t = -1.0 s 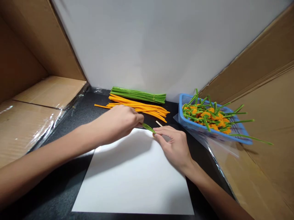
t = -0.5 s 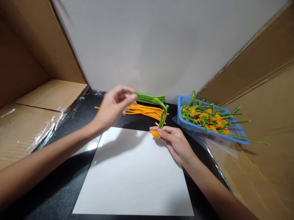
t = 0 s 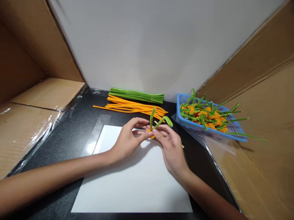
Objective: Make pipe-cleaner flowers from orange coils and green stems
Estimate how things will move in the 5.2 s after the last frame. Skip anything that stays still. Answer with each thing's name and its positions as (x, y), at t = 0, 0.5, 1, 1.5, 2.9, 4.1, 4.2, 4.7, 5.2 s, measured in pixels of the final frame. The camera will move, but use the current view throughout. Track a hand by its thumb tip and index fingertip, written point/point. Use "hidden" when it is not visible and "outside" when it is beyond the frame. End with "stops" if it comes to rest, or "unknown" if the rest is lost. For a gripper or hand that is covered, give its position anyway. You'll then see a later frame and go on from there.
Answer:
left hand: (154, 132)/(150, 125) (153, 131)/(150, 124) (154, 133)/(151, 125) (153, 134)/(150, 132) (151, 132)/(151, 130) (147, 136)/(151, 134) (149, 132)/(150, 130) (151, 132)/(154, 127) (148, 133)/(150, 132)
right hand: (153, 130)/(153, 129) (154, 133)/(153, 131) (157, 130)/(156, 130) (155, 130)/(161, 126) (155, 132)/(150, 130) (153, 130)/(155, 138) (154, 128)/(154, 130) (156, 127)/(158, 125) (152, 133)/(152, 128)

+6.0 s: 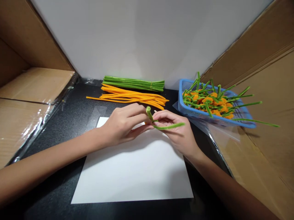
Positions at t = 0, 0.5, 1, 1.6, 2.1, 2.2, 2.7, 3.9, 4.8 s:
orange pipe-cleaner flower with green stem: (153, 123) (149, 122) (154, 120) (154, 122) (152, 120) (153, 120) (152, 119) (153, 123) (146, 122)
left hand: (151, 127)/(152, 124) (145, 122)/(144, 124) (147, 121)/(149, 123) (151, 125)/(150, 129) (150, 123)/(146, 125) (147, 121)/(145, 122) (149, 116)/(152, 114) (153, 123)/(154, 124) (147, 119)/(147, 114)
right hand: (152, 124)/(153, 121) (149, 129)/(152, 125) (155, 121)/(157, 120) (159, 127)/(153, 125) (155, 124)/(152, 123) (154, 124)/(152, 122) (157, 120)/(155, 117) (155, 119)/(154, 111) (152, 123)/(146, 122)

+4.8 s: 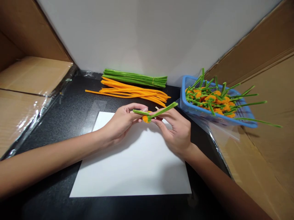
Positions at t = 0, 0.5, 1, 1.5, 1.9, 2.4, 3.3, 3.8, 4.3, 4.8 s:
orange pipe-cleaner flower with green stem: (148, 117) (152, 113) (153, 113) (151, 112) (152, 113) (153, 114) (152, 114) (152, 121) (153, 114) (155, 115)
left hand: (149, 115)/(148, 110) (159, 120)/(154, 106) (158, 118)/(152, 113) (158, 118)/(150, 115) (156, 120)/(150, 116) (157, 119)/(148, 114) (152, 122)/(156, 117) (150, 127)/(154, 127) (152, 118)/(149, 117) (153, 118)/(154, 118)
right hand: (154, 119)/(148, 117) (158, 117)/(154, 116) (156, 120)/(151, 118) (156, 122)/(150, 118) (158, 124)/(149, 119) (160, 125)/(151, 122) (156, 117)/(155, 119) (150, 121)/(154, 129) (156, 116)/(155, 117) (157, 114)/(157, 113)

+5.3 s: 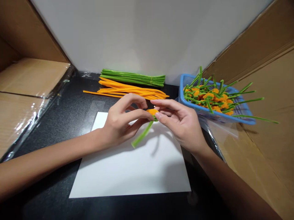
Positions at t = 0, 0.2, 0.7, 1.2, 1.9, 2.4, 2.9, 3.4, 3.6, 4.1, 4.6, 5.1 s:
orange pipe-cleaner flower with green stem: (153, 116) (154, 118) (153, 126) (153, 120) (156, 115) (152, 114) (151, 118) (154, 124) (153, 126) (150, 116) (149, 119) (150, 121)
left hand: (150, 118)/(153, 119) (148, 118)/(154, 120) (150, 128)/(156, 127) (150, 122)/(154, 123) (152, 117)/(156, 117) (148, 119)/(151, 117) (148, 123)/(149, 127) (154, 131)/(149, 133) (153, 130)/(149, 133) (149, 121)/(144, 126) (154, 123)/(153, 117) (153, 125)/(148, 125)
right hand: (154, 114)/(150, 104) (154, 116)/(148, 111) (152, 119)/(150, 116) (153, 121)/(150, 113) (158, 112)/(155, 108) (154, 114)/(155, 112) (156, 118)/(155, 120) (160, 122)/(159, 127) (160, 121)/(157, 125) (153, 115)/(153, 121) (153, 117)/(152, 119) (151, 120)/(151, 125)

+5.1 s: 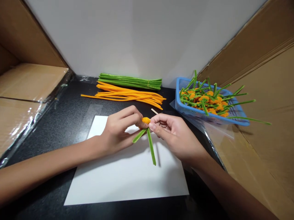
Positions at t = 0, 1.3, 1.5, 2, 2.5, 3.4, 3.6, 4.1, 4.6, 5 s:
orange pipe-cleaner flower with green stem: (147, 124) (150, 116) (147, 115) (149, 115) (150, 113) (151, 116) (151, 116) (153, 122) (148, 118) (144, 120)
left hand: (149, 129)/(144, 128) (148, 121)/(146, 122) (143, 117)/(142, 119) (141, 116)/(145, 122) (149, 119)/(151, 114) (153, 120)/(151, 120) (151, 120)/(150, 120) (150, 121)/(149, 124) (148, 116)/(142, 118) (151, 110)/(143, 113)
right hand: (147, 123)/(148, 128) (153, 117)/(147, 113) (148, 122)/(145, 112) (151, 118)/(149, 112) (155, 114)/(157, 115) (156, 121)/(154, 119) (157, 120)/(152, 120) (156, 129)/(147, 125) (151, 124)/(147, 121) (148, 126)/(142, 120)

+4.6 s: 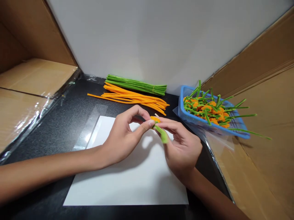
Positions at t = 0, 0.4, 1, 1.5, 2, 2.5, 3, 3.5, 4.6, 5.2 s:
orange pipe-cleaner flower with green stem: (155, 123) (151, 124) (157, 128) (155, 121) (153, 121) (154, 121) (155, 128) (156, 119) (176, 111) hidden
straight orange pipe cleaner: (108, 99) (108, 99) (108, 99) (108, 99) (108, 99) (108, 99) (108, 99) (108, 99) (103, 106) (107, 102)
left hand: (157, 121)/(150, 122) (159, 116)/(150, 118) (158, 126)/(156, 125) (161, 124)/(157, 118) (155, 127)/(151, 124) (155, 127)/(147, 127) (155, 133)/(146, 136) (157, 125)/(148, 120) (130, 104)/(132, 105) (132, 105)/(134, 105)
right hand: (157, 129)/(155, 126) (155, 131)/(149, 125) (158, 128)/(157, 129) (158, 126)/(157, 124) (157, 125)/(157, 123) (158, 125)/(158, 127) (155, 130)/(155, 134) (160, 121)/(153, 117) (177, 115)/(175, 106) (272, 93)/(268, 82)

